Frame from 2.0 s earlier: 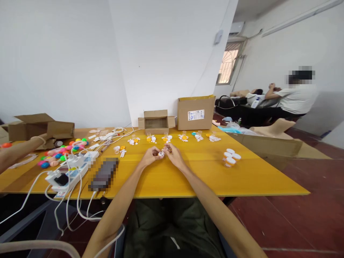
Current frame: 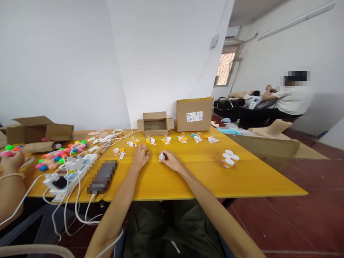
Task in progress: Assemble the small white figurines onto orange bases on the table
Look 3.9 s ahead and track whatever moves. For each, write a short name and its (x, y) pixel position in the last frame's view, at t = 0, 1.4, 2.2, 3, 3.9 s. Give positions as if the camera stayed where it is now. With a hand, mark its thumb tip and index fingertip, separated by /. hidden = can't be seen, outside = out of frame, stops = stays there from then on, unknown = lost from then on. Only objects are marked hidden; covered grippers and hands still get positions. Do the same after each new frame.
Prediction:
round white cap: (162, 158) (159, 156) (159, 156) (170, 152) hidden
left hand: (147, 153)/(148, 152) (162, 156)/(161, 156) (161, 157)/(161, 156) (161, 154)/(156, 153) (162, 156)/(160, 153)
right hand: (158, 161)/(158, 157) (157, 160)/(157, 159) (158, 160)/(157, 160) (166, 155)/(165, 153) (159, 150)/(161, 156)

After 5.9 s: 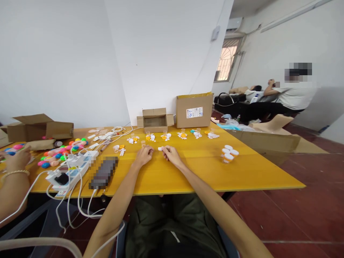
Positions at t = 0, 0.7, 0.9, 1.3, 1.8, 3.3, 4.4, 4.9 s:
small white figurine: (160, 149) (160, 151) (159, 151) (158, 151) (158, 151) (157, 154) (153, 152) (148, 150)
left hand: (151, 152)/(154, 153) (155, 149)/(156, 149) (161, 151)/(161, 151) (161, 153)/(159, 152) (161, 152)/(160, 151) (151, 151)/(153, 151) (142, 150)/(144, 149) (141, 149)/(141, 148)
right hand: (159, 147)/(162, 153) (158, 150)/(160, 151) (158, 151)/(159, 150) (158, 151)/(158, 153) (157, 150)/(160, 157) (156, 157)/(157, 158) (153, 157)/(151, 155) (150, 154)/(145, 152)

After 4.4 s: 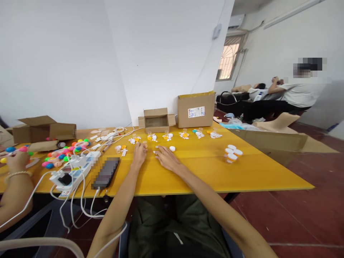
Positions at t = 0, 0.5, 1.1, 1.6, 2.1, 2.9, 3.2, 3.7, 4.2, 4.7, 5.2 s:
round white cap: (172, 148) (172, 148) (172, 148) (171, 149) (170, 150) (162, 154) (161, 154) (165, 148) hidden hidden hidden
small white figurine: (155, 153) (149, 150) (149, 149) (149, 149) (149, 147) (146, 149) stops
left hand: (144, 151)/(146, 149) (143, 149)/(143, 148) (147, 150)/(147, 149) (147, 150)/(149, 150) (147, 151)/(148, 150) (162, 159)/(162, 152) (163, 158)/(163, 151) (164, 157)/(163, 152) (163, 157)/(162, 154) stops
right hand: (155, 157)/(153, 155) (152, 155)/(147, 153) (154, 154)/(147, 150) (163, 151)/(157, 144) (168, 153)/(166, 149) (162, 156)/(160, 155) (161, 156)/(160, 157) (165, 151)/(163, 152) (165, 153)/(162, 154) (163, 155)/(161, 157) (163, 155)/(159, 156)

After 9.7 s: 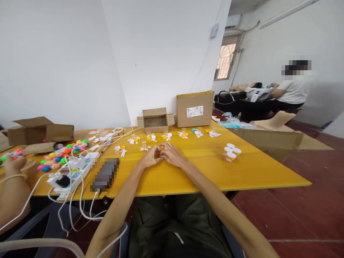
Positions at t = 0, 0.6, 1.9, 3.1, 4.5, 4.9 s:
left hand: (164, 159)/(161, 153) (163, 158)/(160, 153) (161, 157)/(161, 157) (156, 154)/(157, 155) (160, 154)/(161, 156) (160, 155)/(160, 156)

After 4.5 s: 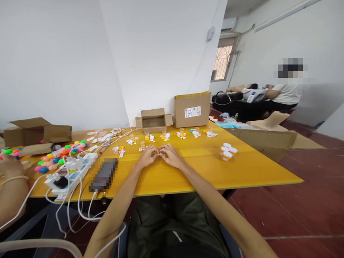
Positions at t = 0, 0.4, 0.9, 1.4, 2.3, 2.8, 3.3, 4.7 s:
round orange base: (159, 152) (159, 152) (159, 152) (160, 152) (156, 153) (156, 153) (156, 152) (148, 151)
left hand: (158, 154)/(159, 156) (158, 155)/(159, 156) (158, 156)/(159, 157) (157, 156)/(158, 157) (149, 152)/(152, 155) (149, 152)/(151, 153) (156, 155)/(159, 153) (146, 156)/(150, 154)
right hand: (160, 155)/(157, 156) (160, 155)/(158, 156) (160, 156)/(159, 157) (161, 156)/(159, 156) (161, 154)/(160, 156) (160, 155)/(160, 157) (160, 155)/(158, 156) (154, 157)/(156, 148)

